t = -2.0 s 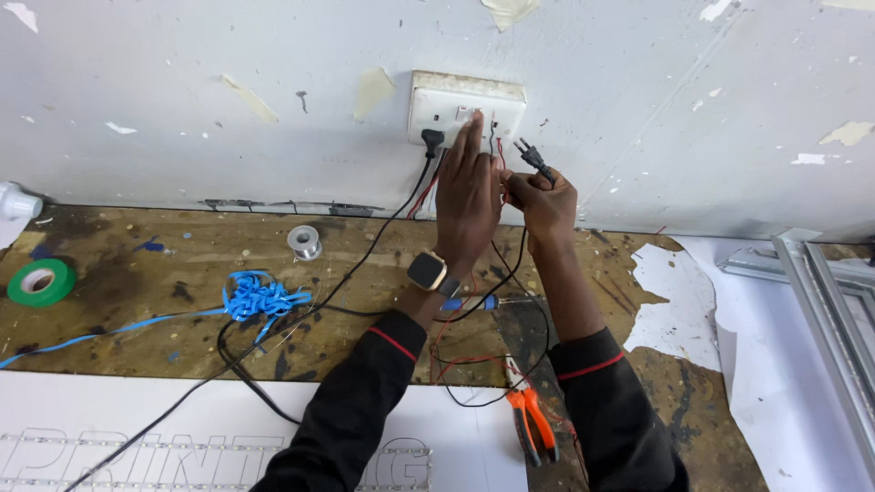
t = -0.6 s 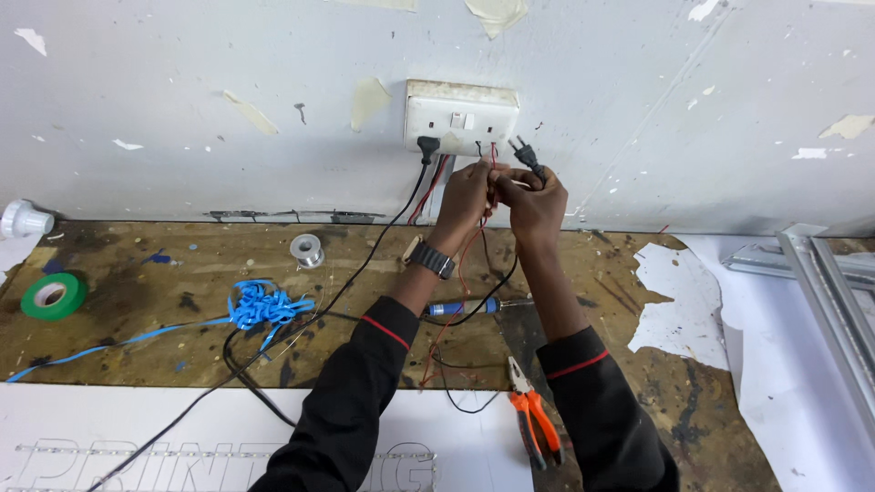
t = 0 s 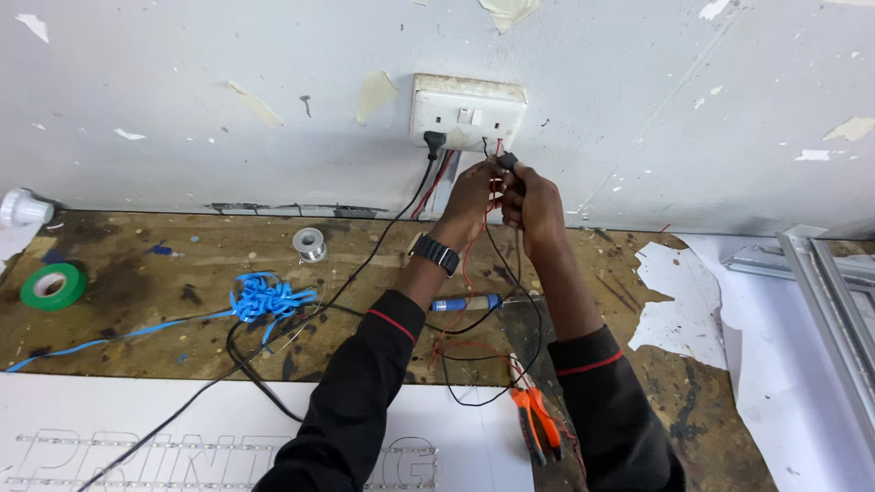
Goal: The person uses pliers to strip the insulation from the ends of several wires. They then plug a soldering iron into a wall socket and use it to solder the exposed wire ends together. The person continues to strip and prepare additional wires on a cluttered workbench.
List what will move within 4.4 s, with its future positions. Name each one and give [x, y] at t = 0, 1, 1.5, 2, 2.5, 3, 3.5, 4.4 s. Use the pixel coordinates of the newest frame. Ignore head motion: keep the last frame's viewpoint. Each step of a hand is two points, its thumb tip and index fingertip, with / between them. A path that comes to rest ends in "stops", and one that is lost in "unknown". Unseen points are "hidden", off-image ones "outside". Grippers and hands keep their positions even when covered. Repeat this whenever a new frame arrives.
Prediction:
black two-pin plug: [507, 161] [494, 144] [494, 146] [494, 141] [491, 144] [478, 135] [483, 142] [476, 139]
thin red and black wire pair: [492, 156] [468, 256] [470, 257] [464, 255] [456, 260] [459, 272] [456, 252] [464, 252]
left hand: [499, 145]/[518, 165] [491, 142]/[511, 155] [490, 135]/[511, 145] [482, 131]/[504, 139] [480, 132]/[503, 137] [473, 133]/[491, 132] [504, 144]/[506, 149] [480, 140]/[499, 161]
right hand: [517, 164]/[503, 186] [500, 155]/[484, 168] [500, 150]/[493, 171] [503, 145]/[488, 161] [498, 140]/[480, 154] [485, 136]/[463, 150] [490, 144]/[481, 165] [477, 126]/[463, 159]

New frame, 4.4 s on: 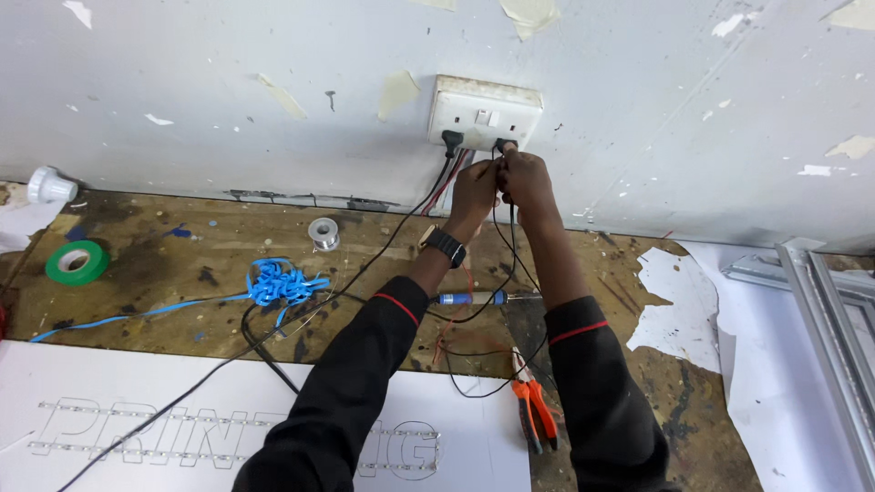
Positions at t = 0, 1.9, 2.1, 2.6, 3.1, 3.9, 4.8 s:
blue-handled soldering iron: [474, 298] [451, 284] [393, 281] [373, 295] [358, 268] [362, 240] [312, 231]
tangled blue ribbon bundle: [282, 283] [282, 283] [282, 283] [282, 283] [282, 283] [116, 214] outside
thin red and black wire pair: [484, 253] [490, 221] stops
left hand: [507, 148]/[524, 168] [442, 296]/[432, 288] [403, 291]/[394, 299] [386, 326]/[371, 309] [378, 284]/[386, 301] [59, 264]/[12, 232] [277, 268]/[256, 232]
right hand: [504, 133]/[489, 164] outside outside [398, 358]/[393, 375] [357, 267]/[384, 285] [372, 278]/[381, 283] [319, 266]/[327, 256]

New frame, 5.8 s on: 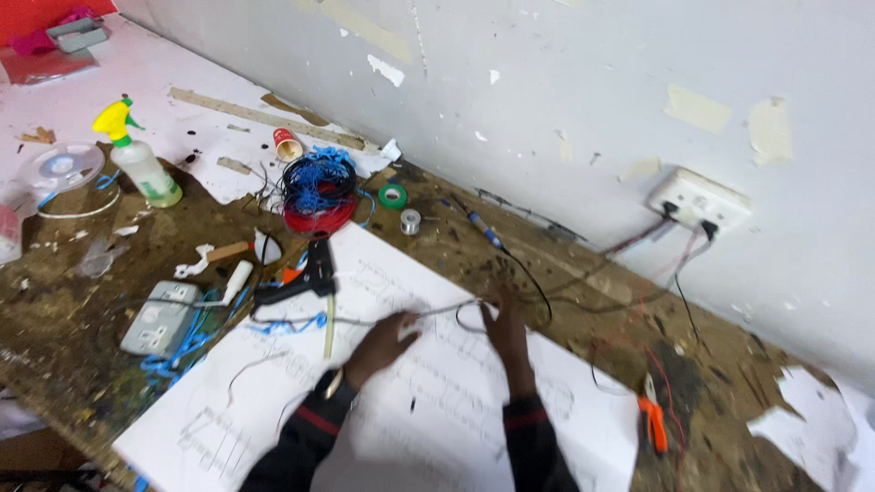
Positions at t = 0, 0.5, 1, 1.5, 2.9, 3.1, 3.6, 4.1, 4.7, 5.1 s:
thick black extension cable: [164, 301] [164, 301] [164, 301] [164, 301] [164, 301] [190, 301] [193, 340] [190, 353] [183, 353] [191, 354]
left hand: [427, 337]/[422, 315] outside/[326, 482] [254, 417]/[260, 393] [273, 364]/[275, 363] [287, 350]/[289, 345] [263, 258]/[256, 273] [237, 377]/[255, 364] [244, 391]/[256, 382] [231, 387]/[237, 382] [242, 391]/[251, 396]
right hand: [478, 297]/[489, 286] outside [322, 438]/[329, 431] [313, 399]/[316, 398] [321, 411]/[334, 400] [313, 382]/[322, 374] [264, 343]/[261, 344] [247, 387]/[241, 376] [241, 396]/[240, 388] [238, 402]/[240, 402]

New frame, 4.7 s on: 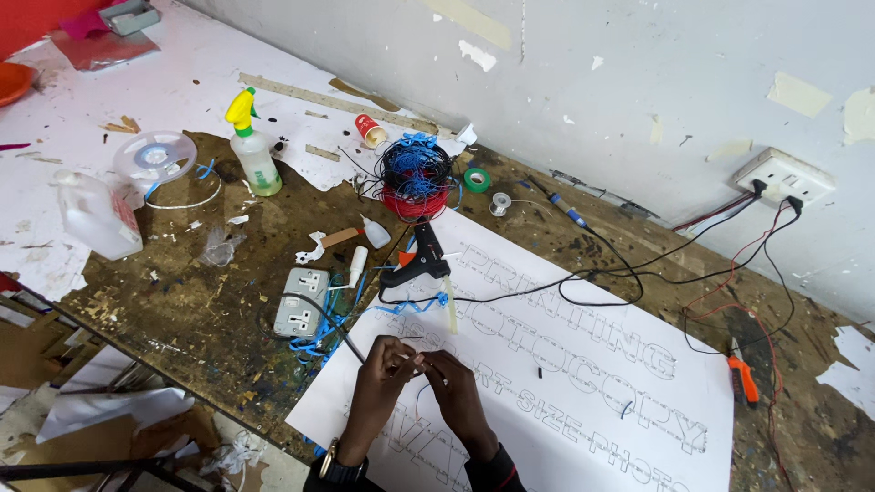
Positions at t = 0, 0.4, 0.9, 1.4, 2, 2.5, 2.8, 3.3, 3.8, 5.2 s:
orange-handled pliers: [740, 368] [740, 368] [740, 368] [740, 368] [740, 368] [703, 394] [535, 398] [423, 366] [415, 340] [381, 359]
thick black extension cable: [343, 336] [339, 339] [340, 347] [357, 357] [358, 352] [351, 345] [346, 338] [344, 317] [332, 322] [310, 327]
left hand: [416, 363]/[412, 360] [406, 369]/[410, 373] [415, 373]/[419, 375] [455, 379]/[457, 382] [467, 374]/[465, 378] [454, 357]/[454, 361] [420, 341]/[426, 342] [376, 347]/[379, 347] [366, 352]/[373, 350] [360, 371]/[346, 380]
right hand: [422, 371]/[414, 365] [418, 378]/[413, 378] [424, 370]/[423, 372] [463, 370]/[458, 377] [738, 376]/[775, 381] [721, 403]/[720, 417] [558, 429]/[531, 397] [405, 379]/[402, 376] [385, 355]/[390, 346] [369, 374]/[387, 383]

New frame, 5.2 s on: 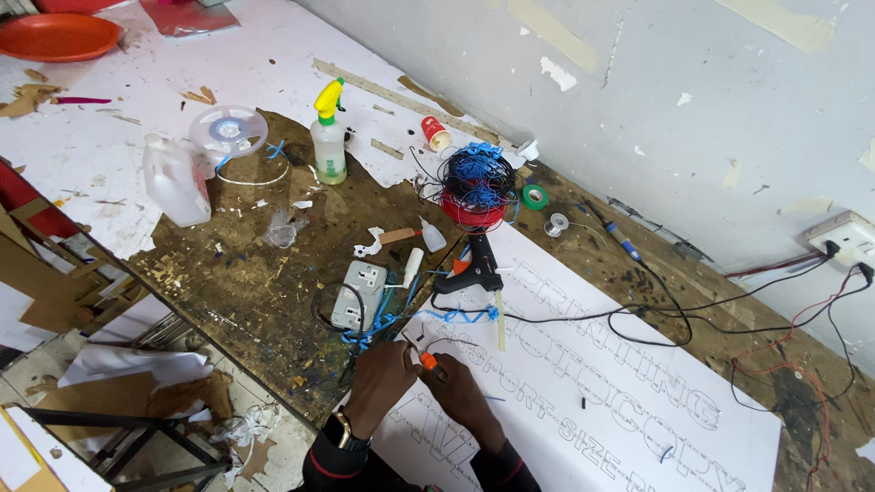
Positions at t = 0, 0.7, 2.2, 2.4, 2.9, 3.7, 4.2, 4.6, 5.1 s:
orange-handled pliers: [427, 359] [432, 362] [419, 256] [438, 214] [550, 377] [499, 388] [508, 399] stops
thick black extension cable: [361, 317] [360, 321] [346, 255] [338, 270] [322, 301] [378, 305] [393, 341] [401, 336] [383, 336]
left hand: [412, 369]/[399, 377] [409, 358]/[416, 372] [424, 258]/[445, 251] [377, 275]/[401, 263] [350, 275]/[355, 275] [421, 328]/[432, 320] [436, 369]/[444, 364] [443, 379]/[443, 370] [431, 383]/[441, 380]
right hand: [422, 374]/[438, 386] [426, 380]/[420, 382] [399, 243]/[413, 245] [440, 245]/[448, 256] [546, 396]/[551, 398] [498, 407]/[507, 395] [479, 366]/[470, 375] [473, 371]/[460, 374] [453, 368]/[451, 381]

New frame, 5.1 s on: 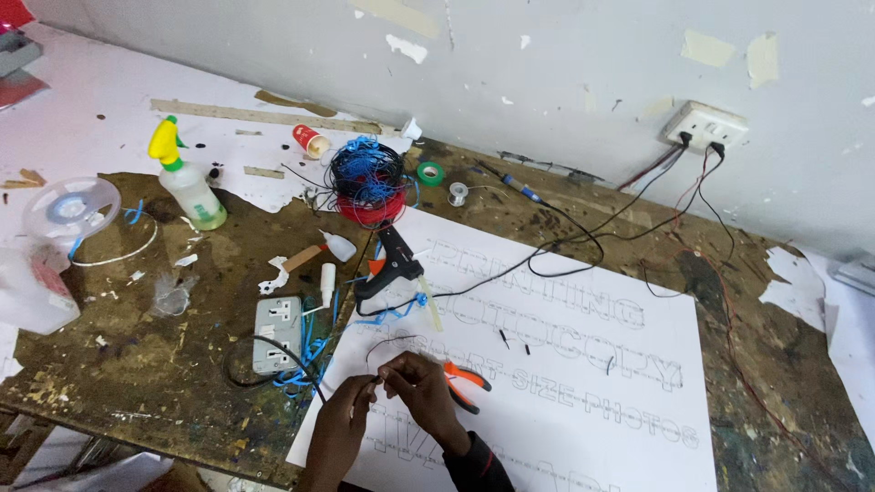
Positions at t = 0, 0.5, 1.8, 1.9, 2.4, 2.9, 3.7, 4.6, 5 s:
orange-handled pliers: [458, 379] [458, 379] [458, 379] [458, 379] [458, 379] [453, 374] [506, 398] [505, 417] [502, 453]
thick black extension cable: [304, 369] [289, 376] [340, 397] [353, 405] [370, 408] [378, 415] [374, 425] [371, 428] [364, 440]
left hand: [370, 394]/[381, 387] [352, 389]/[360, 402] [410, 399]/[413, 385] [433, 399]/[442, 393] [449, 417]/[453, 406] [449, 408]/[449, 396] [449, 411]/[450, 411] [460, 436]/[459, 414] [446, 442]/[445, 431]
right hand: [382, 373]/[385, 386] [567, 346]/[560, 350] [592, 365]/[585, 379] [579, 366]/[568, 380] [542, 410]/[538, 432] [461, 404]/[469, 384] [506, 424]/[494, 413] [508, 440]/[502, 448] [508, 476]/[515, 489]

